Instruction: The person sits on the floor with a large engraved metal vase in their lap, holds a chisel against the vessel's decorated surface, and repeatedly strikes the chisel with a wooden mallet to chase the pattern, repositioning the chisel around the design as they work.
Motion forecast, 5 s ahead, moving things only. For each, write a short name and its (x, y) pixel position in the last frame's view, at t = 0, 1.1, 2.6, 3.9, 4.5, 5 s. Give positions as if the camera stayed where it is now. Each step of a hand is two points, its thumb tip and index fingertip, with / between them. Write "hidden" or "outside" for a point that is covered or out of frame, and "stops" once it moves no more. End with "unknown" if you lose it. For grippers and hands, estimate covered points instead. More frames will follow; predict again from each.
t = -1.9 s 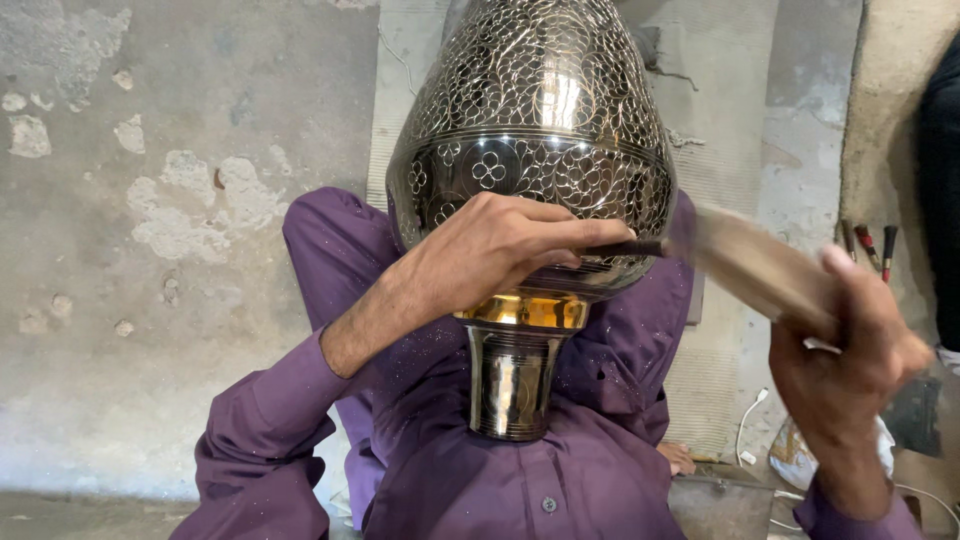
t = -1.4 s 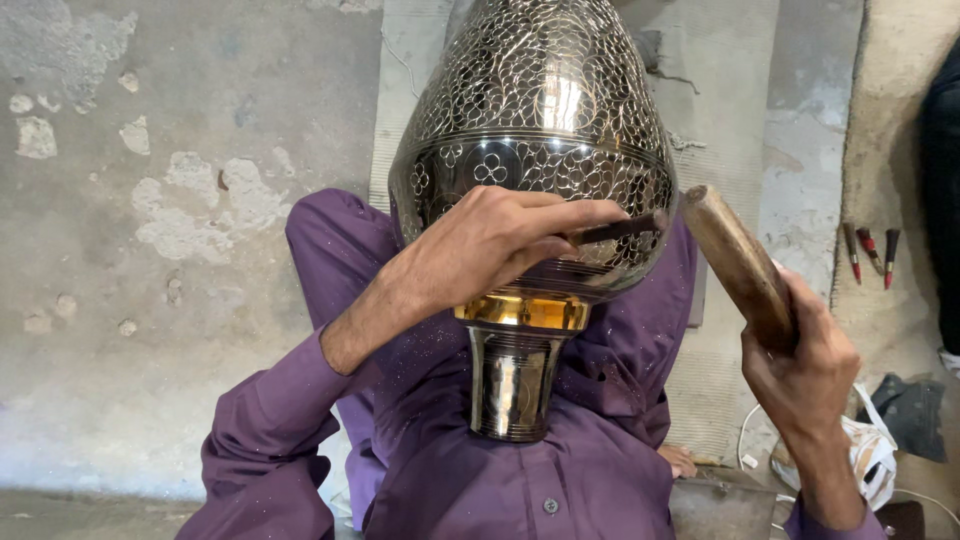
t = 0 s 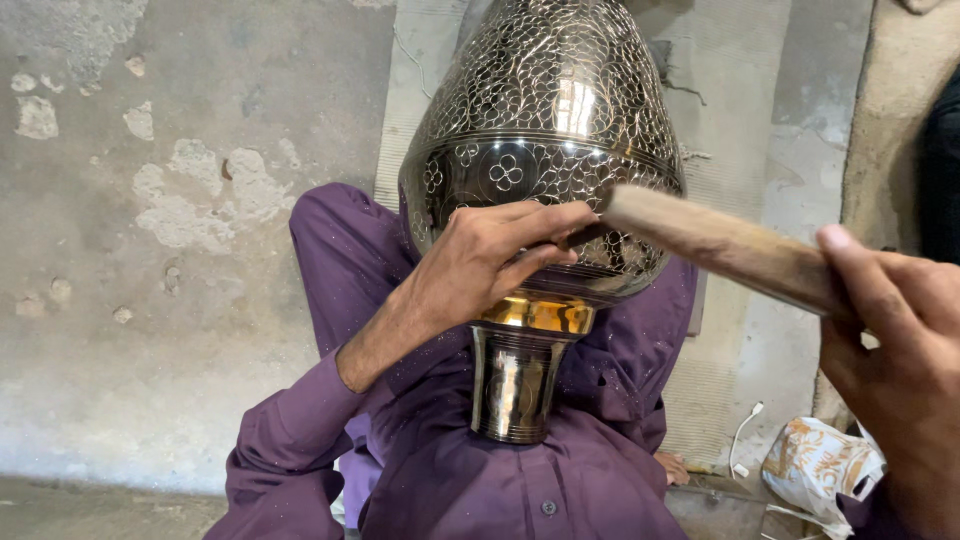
small dark metal chisel: (582, 235) (619, 255) (610, 249) (467, 171) (398, 159) (362, 154)
wooden mallet stick: (735, 252) (745, 297) (824, 295) (749, 249) (698, 241) (670, 249)
left hand: (559, 256)/(589, 207) (560, 269)/(617, 238) (572, 268)/(619, 229) (487, 184)/(483, 154) (413, 142)/(440, 160) (371, 131)/(405, 138)
right hand: (835, 299)/(861, 237) (797, 319)/(831, 289) (822, 317)/(867, 277) (738, 312)/(774, 253) (663, 282)/(671, 221) (643, 262)/(629, 228)

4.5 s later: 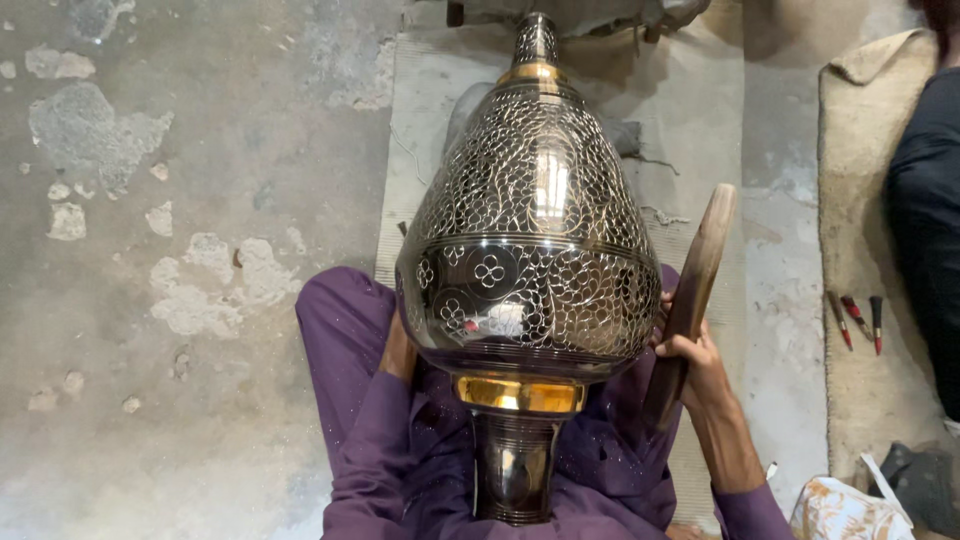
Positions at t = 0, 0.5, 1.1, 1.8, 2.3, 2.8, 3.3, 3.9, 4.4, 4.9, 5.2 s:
small dark metal chisel: (397, 242) (364, 235) (336, 215) (575, 266) (622, 326) (627, 345) (625, 349) (625, 341) (625, 345) (627, 344) (624, 325)
wooden mallet stick: (690, 300) (664, 308) (702, 320) (709, 331) (706, 335) (749, 377) (703, 377) (686, 369) (657, 351) (754, 404) (704, 331)
left hand: (411, 221)/(437, 235) (371, 215)/(404, 217) (345, 207)/(365, 211) (558, 309)/(589, 242) (579, 339)/(634, 310) (578, 342)/(632, 328) (589, 338)/(634, 327) (582, 337)/(633, 321) (580, 331)/(634, 326) (581, 331)/(631, 321) (576, 335)/(622, 306)
right hand: (660, 342)/(662, 281) (639, 323)/(623, 289) (647, 350)/(673, 294) (637, 374)/(674, 353) (625, 383)/(636, 375) (647, 399)/(661, 396) (656, 403)/(680, 406) (657, 411)/(686, 402) (635, 411)/(663, 405) (678, 402)/(695, 400) (706, 384)/(733, 368)

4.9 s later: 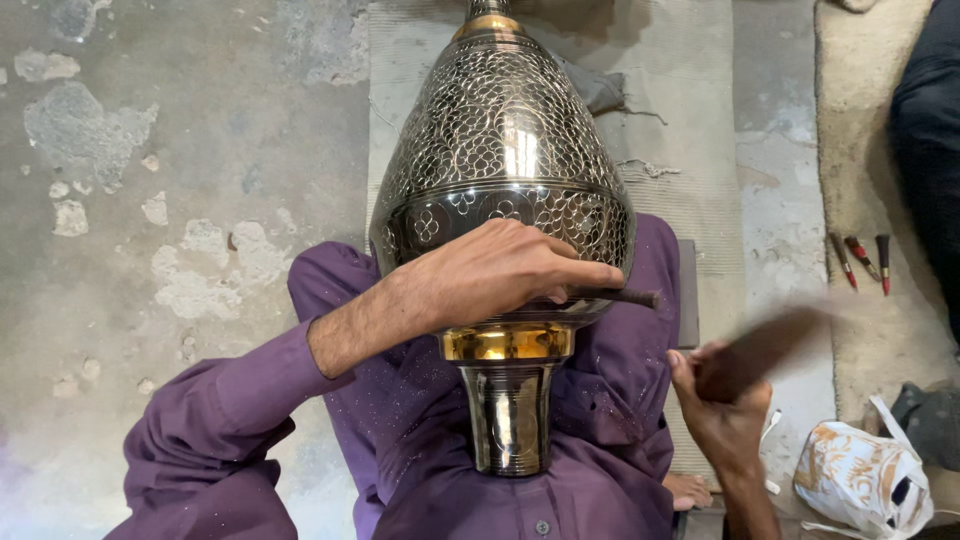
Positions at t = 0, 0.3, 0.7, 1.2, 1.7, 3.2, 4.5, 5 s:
small dark metal chisel: (615, 295) (611, 277) (560, 257) (572, 256) (610, 287) (621, 326) (568, 247) (513, 256)
wooden mallet stick: (754, 353) (701, 283) (869, 190) (695, 231) (733, 292) (698, 352) (758, 166) (597, 211)
left hand: (568, 287)/(617, 273) (563, 291)/(608, 258) (540, 281)/(553, 234) (543, 284)/(567, 236) (559, 296)/(617, 268) (574, 299)/(633, 299) (544, 276)/(564, 223) (524, 275)/(507, 232)
right hand: (677, 357)/(695, 353) (704, 336)/(731, 318) (734, 277)/(774, 258) (734, 288)/(766, 230) (714, 335)/(768, 313) (669, 366)/(702, 359) (760, 257)/(841, 190) (734, 236)/(680, 158)

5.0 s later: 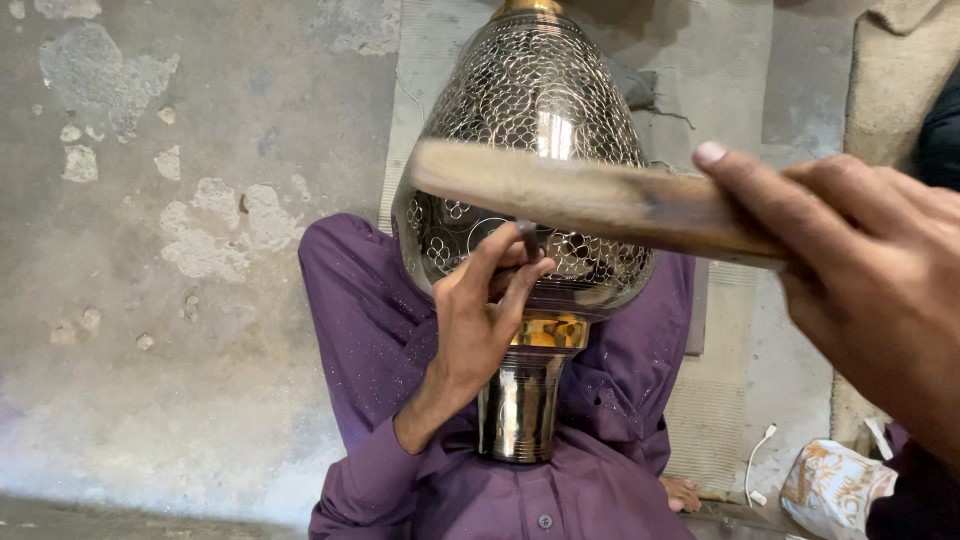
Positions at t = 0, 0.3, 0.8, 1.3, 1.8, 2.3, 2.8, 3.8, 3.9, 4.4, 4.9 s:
small dark metal chisel: (530, 245) (529, 249) (624, 280) (633, 309) (628, 345) (634, 313) (631, 341) (590, 224) (580, 220) (544, 215) (619, 271)
wooden mallet stick: (622, 207) (638, 221) (676, 267) (817, 411) (701, 410) (662, 321) (686, 382) (750, 205) (727, 172) (696, 154) (686, 245)
left hand: (539, 265)/(527, 220) (542, 271)/(526, 235) (572, 287)/(622, 264) (586, 288)/(634, 284) (580, 310)/(630, 310) (588, 292)/(637, 290) (581, 301)/(635, 309) (558, 258)/(584, 201) (552, 251)/(573, 195) (552, 255)/(537, 201) (573, 284)/(625, 258)
right hand: (758, 245)/(716, 161) (794, 265)/(735, 176) (702, 339)/(722, 277) (702, 379)/(747, 371) (666, 377)/(677, 374) (653, 384)/(673, 342) (670, 373)/(694, 366) (798, 290)/(814, 208) (818, 254)/(838, 173) (823, 227)/(788, 131) (744, 308)/(748, 239)

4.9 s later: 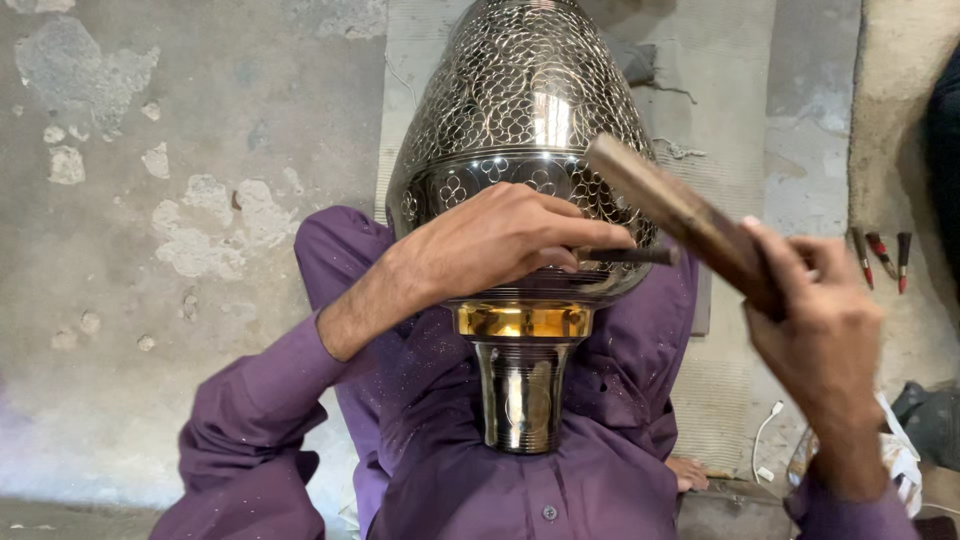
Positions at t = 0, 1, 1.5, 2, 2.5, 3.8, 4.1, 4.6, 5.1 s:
small dark metal chisel: (622, 255) (622, 251) (576, 225) (517, 244) (543, 220) (626, 284) (630, 320) (522, 177) (552, 190)
wooden mallet stick: (690, 225) (867, 246) (828, 144) (595, 197) (651, 171) (716, 286) (809, 433) (767, 180) (669, 163)
left hand: (576, 270)/(628, 242) (562, 260)/(613, 230) (552, 254)/(568, 203) (536, 256)/(517, 234) (549, 250)/(537, 204) (559, 278)/(628, 255) (562, 290)/(631, 289) (538, 225)/(518, 155) (552, 234)/(549, 174)
right hand: (750, 287)/(754, 217) (751, 287)/(791, 265) (789, 232)/(845, 162) (764, 212)/(683, 140) (808, 211)/(749, 119) (717, 316)/(749, 300) (707, 320)/(743, 321) (737, 282)/(793, 217) (775, 211)/(729, 141)

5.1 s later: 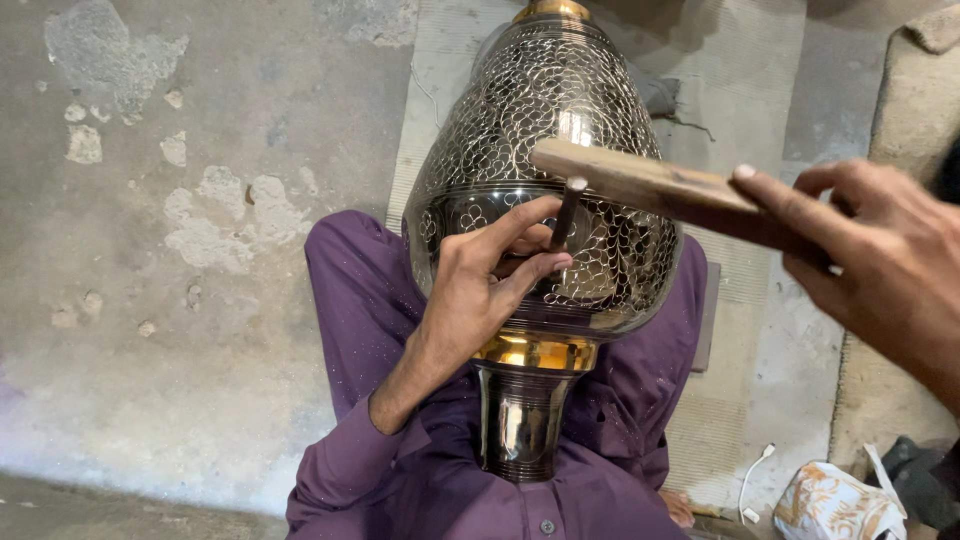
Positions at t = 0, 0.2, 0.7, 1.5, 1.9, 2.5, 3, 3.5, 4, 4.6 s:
small dark metal chisel: (566, 218) (568, 218) (539, 229) (517, 241) (518, 251) (533, 237) (547, 232) (623, 261) (634, 294) (616, 249)
wooden mallet stick: (682, 199) (778, 113) (570, 109) (585, 168) (554, 190) (571, 161) (597, 155) (682, 199) (852, 350) (737, 261)
left hand: (561, 260)/(564, 202) (559, 261)/(564, 199) (550, 261)/(536, 214) (548, 267)/(518, 230) (547, 271)/(516, 237) (552, 268)/(530, 221) (557, 274)/(542, 223) (577, 280)/(618, 245) (579, 296)/(627, 278) (573, 279)/(612, 224)
right hand: (784, 258)/(744, 185) (807, 209)/(797, 96) (738, 193)/(683, 84) (753, 197)/(667, 104) (709, 195)/(631, 110) (748, 168)/(669, 89) (779, 198)/(711, 107) (754, 263)/(759, 189) (757, 324)/(780, 309) (782, 307)/(807, 280)

